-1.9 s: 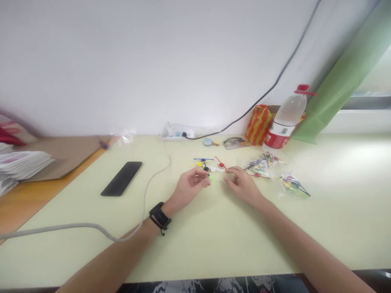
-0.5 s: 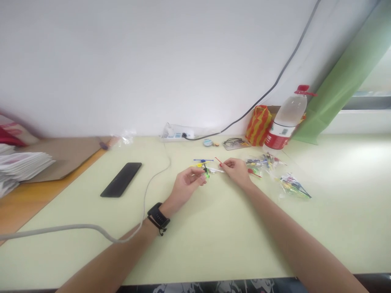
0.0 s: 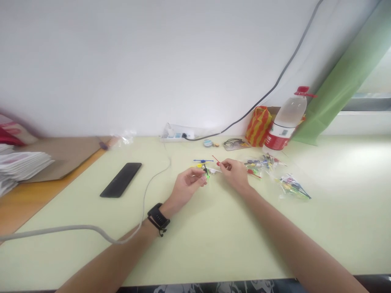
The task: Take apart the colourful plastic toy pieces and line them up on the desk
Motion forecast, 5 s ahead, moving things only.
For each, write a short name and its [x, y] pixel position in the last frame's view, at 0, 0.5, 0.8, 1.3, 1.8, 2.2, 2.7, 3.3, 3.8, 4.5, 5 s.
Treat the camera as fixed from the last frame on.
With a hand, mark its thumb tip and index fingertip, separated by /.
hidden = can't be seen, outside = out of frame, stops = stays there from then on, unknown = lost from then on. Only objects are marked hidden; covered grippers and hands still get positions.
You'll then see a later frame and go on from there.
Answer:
red plastic toy piece: [219, 164] [216, 166] [215, 167] [213, 167] [215, 165] [214, 166] [214, 167] [214, 167] [214, 167] [214, 167] [213, 173]
green plastic toy piece: [206, 176] [207, 175] [206, 175] [206, 175] [206, 176] [206, 175] [203, 171] [210, 161] [208, 166] [208, 168] [206, 175]
left hand: [208, 178]/[205, 175] [208, 178]/[205, 174] [207, 177]/[204, 174] [207, 178]/[205, 174] [208, 178]/[205, 175] [207, 177]/[204, 174] [204, 174]/[200, 171] [199, 173]/[198, 170] [200, 175]/[196, 167] [218, 176]/[212, 167] [218, 184]/[210, 174]
right hand: [221, 164]/[221, 169] [217, 167]/[218, 171] [219, 166]/[218, 169] [216, 168]/[213, 168] [216, 168]/[211, 166] [217, 165]/[214, 164] [206, 172]/[204, 174] [213, 162]/[213, 167] [217, 164]/[216, 164] [213, 157]/[209, 161] [212, 161]/[207, 168]

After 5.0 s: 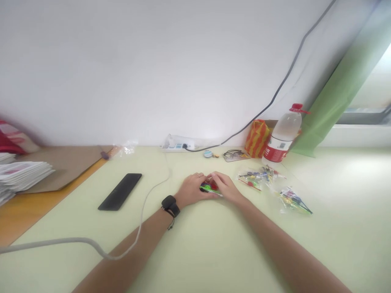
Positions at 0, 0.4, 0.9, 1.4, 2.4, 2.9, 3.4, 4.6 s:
small clear plastic bag: hidden [219, 149] [209, 139] [203, 143] [201, 140] [203, 143] [205, 154] [206, 157]
left hand: [218, 197]/[211, 186] [223, 196]/[214, 189] [209, 148]/[204, 140] [197, 135]/[197, 131] [189, 138]/[191, 141] [195, 141]/[194, 138] [204, 146]/[209, 145] [187, 129]/[209, 143]
right hand: [213, 174]/[208, 180] [216, 153]/[214, 154] [218, 143]/[216, 140] [210, 145]/[208, 142] [212, 143]/[215, 141] [216, 141]/[216, 145] [230, 141]/[202, 150] [233, 138]/[196, 153]

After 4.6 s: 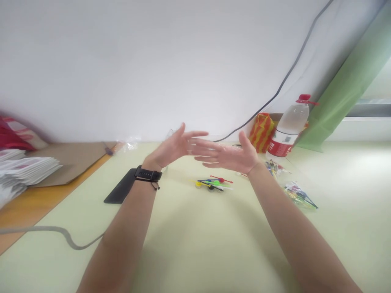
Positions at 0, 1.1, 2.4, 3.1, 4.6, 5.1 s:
red plastic toy piece: [221, 180] [221, 180] [221, 180] [234, 164] [199, 172] [193, 170]
small clear plastic bag: [208, 150] [219, 153] [200, 152] [198, 160] [204, 163] [197, 164]
left hand: [187, 121]/[210, 136] [218, 169]/[227, 146] [206, 164]/[203, 142] [203, 162]/[205, 155] [209, 163]/[216, 162] [205, 161]/[211, 160]
right hand: [236, 129]/[198, 146] [220, 132]/[213, 147] [216, 176]/[212, 176] [229, 157]/[230, 158] [225, 153]/[221, 153] [227, 190]/[229, 189]

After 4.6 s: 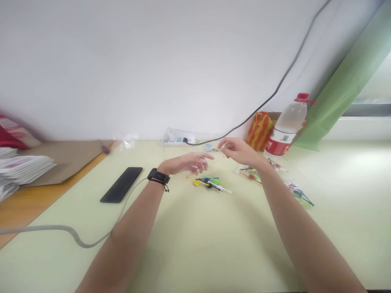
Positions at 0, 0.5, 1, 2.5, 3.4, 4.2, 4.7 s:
green plastic toy piece: [215, 181] [216, 181] [227, 169] [208, 156] [194, 163] [195, 164] [200, 167]
blue plastic toy piece: [206, 180] [206, 180] [206, 180] [206, 180] [206, 180] [226, 137] [205, 159]
left hand: [207, 162]/[214, 160] [203, 159]/[210, 159] [203, 159]/[209, 159] [208, 158]/[216, 159] [199, 152]/[208, 152] [201, 154]/[211, 156] [205, 154]/[217, 158]
right hand: [224, 152]/[219, 151] [225, 189]/[227, 187] [235, 168]/[236, 170] [217, 149]/[215, 150] [219, 175]/[220, 177] [237, 135]/[236, 135] [214, 149]/[213, 155]

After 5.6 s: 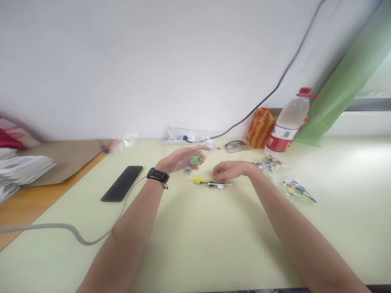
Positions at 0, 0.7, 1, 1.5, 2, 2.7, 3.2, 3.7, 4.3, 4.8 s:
green plastic toy piece: [195, 160] [195, 161] [196, 161] [200, 163] [201, 160] [202, 156] [198, 155] [197, 156] [205, 159] [207, 160]
yellow plastic toy piece: [197, 181] [223, 134] [219, 138] [200, 155] [198, 163] [204, 162] hidden hidden hidden hidden
black plastic toy piece: [211, 184] [211, 184] [211, 184] [211, 184] [211, 184] [211, 184] [212, 184] [210, 181] [222, 142] [223, 148]
white plastic toy piece: [220, 186] [220, 186] [220, 186] [220, 186] [220, 186] [220, 186] [221, 186] [219, 184] [229, 149] [228, 149]
small clear plastic bag: [197, 157] [196, 157] [197, 158] [199, 160] [197, 162] [208, 153] [198, 157] [199, 157] [208, 156] [211, 156]
left hand: [198, 148]/[211, 151] [197, 146]/[211, 151] [199, 148]/[213, 152] [203, 150]/[210, 158] [203, 151]/[208, 159] [205, 166]/[211, 162] [202, 164]/[198, 154] [207, 163]/[206, 158] [209, 166]/[205, 165] [208, 164]/[201, 165]
right hand: [215, 181]/[218, 182] [232, 135]/[231, 135] [231, 135]/[230, 135] [211, 147]/[208, 151] [206, 143]/[203, 156] [224, 137]/[222, 132] [219, 189]/[218, 182] [219, 185]/[220, 184] [230, 146]/[231, 151] [231, 149]/[232, 154]

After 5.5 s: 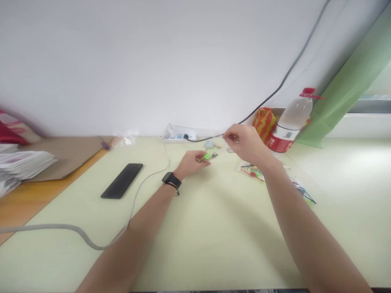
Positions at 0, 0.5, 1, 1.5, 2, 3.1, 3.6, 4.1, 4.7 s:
green plastic toy piece: [207, 157] [208, 158] [209, 156] [208, 154] [209, 153] [207, 164] [207, 165] [208, 167] [205, 162]
black plastic toy piece: [214, 155] [214, 156] [215, 155] [213, 154] hidden [213, 165] [213, 166] [215, 167] [210, 162]
small clear plastic bag: [211, 152] [212, 153] [214, 150] [212, 149] [212, 148] [210, 160] [210, 162] [210, 163] [206, 159]
left hand: [210, 163]/[205, 163] [210, 164]/[202, 164] [212, 163]/[208, 161] [214, 162]/[210, 159] [213, 162]/[211, 157] [205, 150]/[205, 134] [205, 149]/[204, 151] [205, 154]/[205, 149] [206, 152]/[207, 154]
right hand: [230, 141]/[225, 143] [232, 135]/[226, 136] [229, 139]/[225, 142] [228, 138]/[222, 142] [223, 137]/[217, 139] [220, 150]/[218, 153] [219, 152]/[219, 154] [224, 152]/[221, 155] [213, 150]/[213, 149]

